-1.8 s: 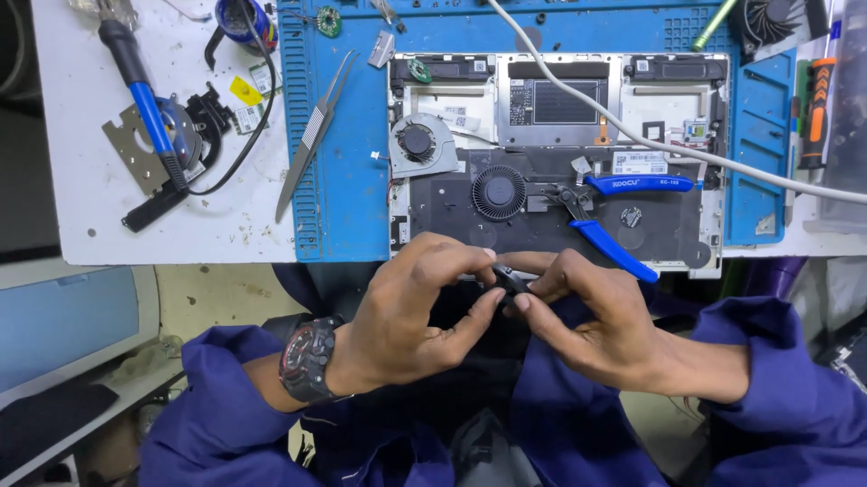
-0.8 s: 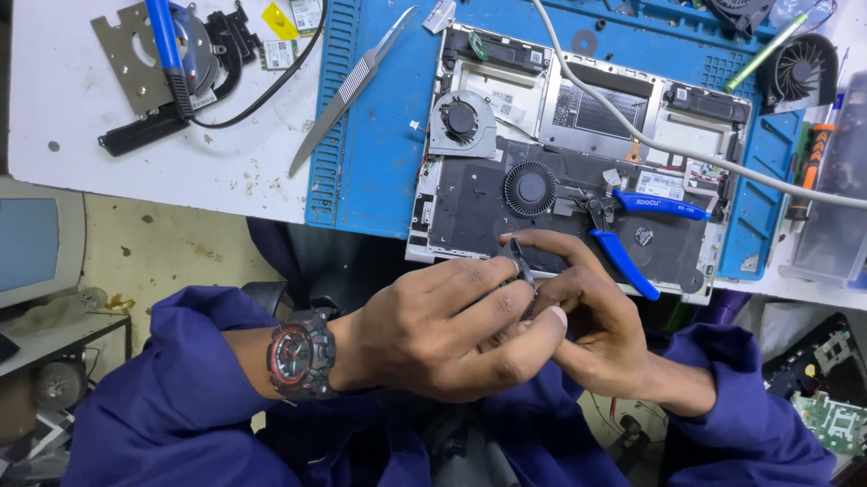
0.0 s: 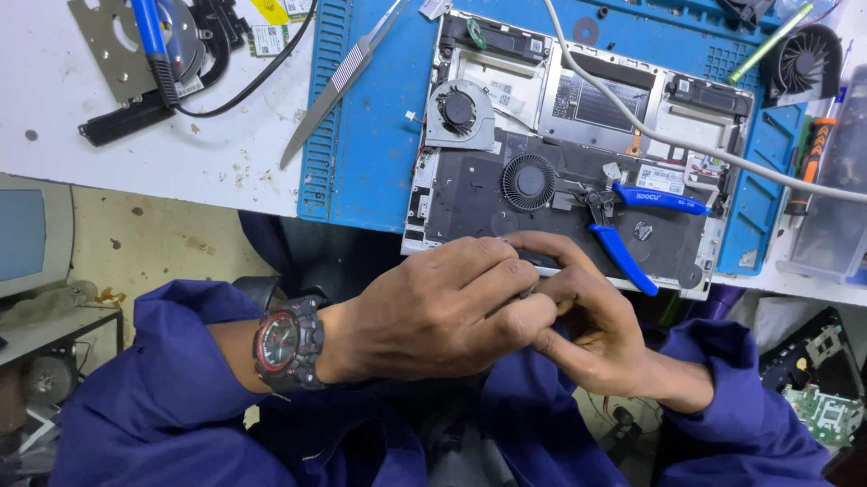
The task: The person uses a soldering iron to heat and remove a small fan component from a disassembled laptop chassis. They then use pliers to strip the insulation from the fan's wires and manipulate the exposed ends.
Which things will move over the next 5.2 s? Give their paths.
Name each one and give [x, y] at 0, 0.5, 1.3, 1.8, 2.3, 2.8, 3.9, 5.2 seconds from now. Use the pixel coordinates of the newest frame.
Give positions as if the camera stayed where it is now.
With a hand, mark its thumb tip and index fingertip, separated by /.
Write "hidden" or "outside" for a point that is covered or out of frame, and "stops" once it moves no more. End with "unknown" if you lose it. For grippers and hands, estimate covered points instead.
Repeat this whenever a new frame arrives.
small dark grey fan housing plate with cable: [524, 279] [525, 282] [527, 295] [524, 285] [521, 274] hidden [516, 296] [522, 298]
left hand: [537, 303]/[543, 301] [531, 329]/[538, 324] [519, 308]/[518, 314] [533, 314]/[517, 302] [517, 312]/[522, 315] [523, 298]/[513, 306] [505, 250]/[530, 240] [513, 277]/[535, 283]
right hand: [525, 331]/[531, 313] [526, 311]/[536, 312] [520, 325]/[531, 316] [524, 323]/[545, 292] [525, 314]/[538, 263] [518, 323]/[537, 270] [546, 328]/[548, 275] [543, 314]/[542, 261]

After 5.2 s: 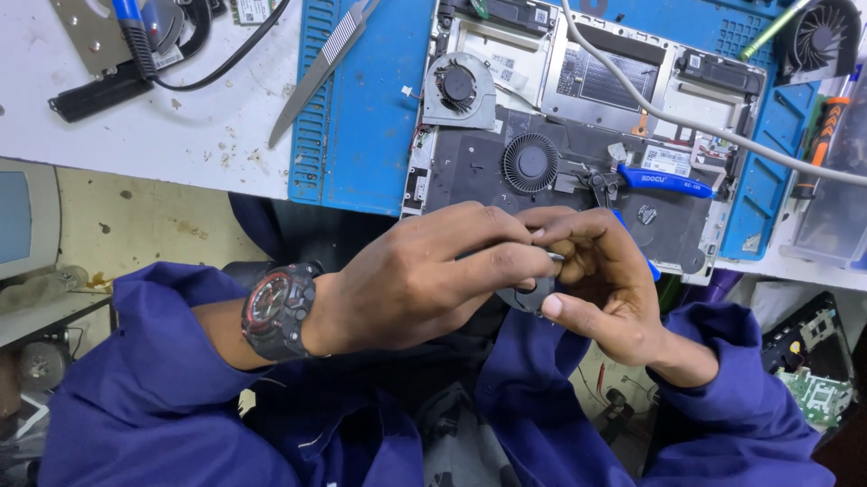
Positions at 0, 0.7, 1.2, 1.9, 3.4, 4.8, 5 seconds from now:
small dark grey fan housing plate with cable: [526, 285] [526, 274] [533, 265] [534, 271] [523, 269] [522, 281] [522, 283]
left hand: [517, 263]/[541, 270] [521, 253]/[522, 254] [538, 257]/[537, 231] [523, 253]/[517, 255] [521, 259]/[516, 261] [536, 284]/[537, 246] [536, 282]/[535, 243]
right hand: [548, 301]/[546, 246] [554, 288]/[544, 239] [562, 275]/[543, 236] [550, 281]/[530, 240] [570, 274]/[570, 227] [556, 253]/[549, 241] [557, 253]/[550, 241]

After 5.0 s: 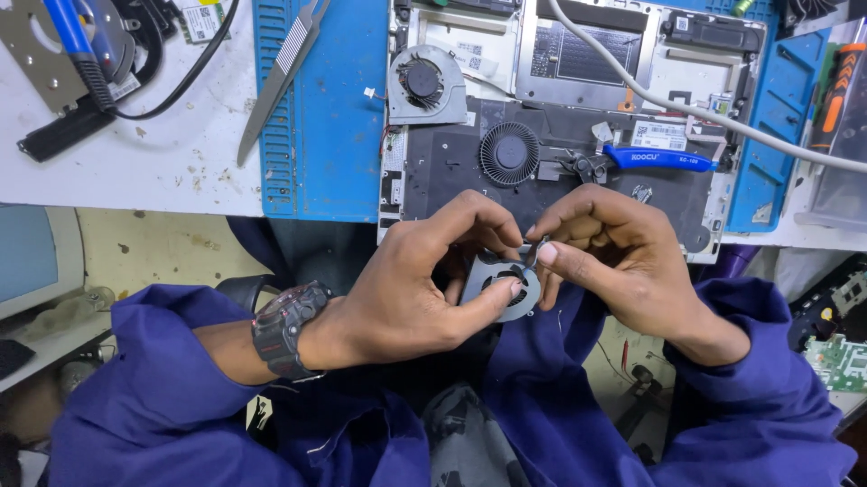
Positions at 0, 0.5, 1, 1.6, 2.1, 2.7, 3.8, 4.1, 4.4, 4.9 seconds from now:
small dark grey fan housing plate with cable: [504, 287] [504, 282] [503, 281] [490, 276] [478, 273] [496, 271] [521, 277] stops
left hand: [517, 285]/[511, 246] [522, 281]/[512, 238] [522, 280]/[505, 229] [511, 278]/[491, 233] [510, 273]/[480, 234] [507, 264]/[461, 215] [515, 271]/[523, 256] [512, 278]/[512, 271] [514, 279]/[509, 275] [512, 273]/[513, 262]
right hand: [538, 253]/[532, 240] [549, 268]/[528, 230] [536, 264]/[535, 258] [534, 278]/[534, 272] [538, 283]/[519, 268] [568, 267]/[563, 246] [536, 270]/[534, 250] [525, 272]/[536, 270] [527, 272]/[536, 267] [531, 273]/[531, 258]

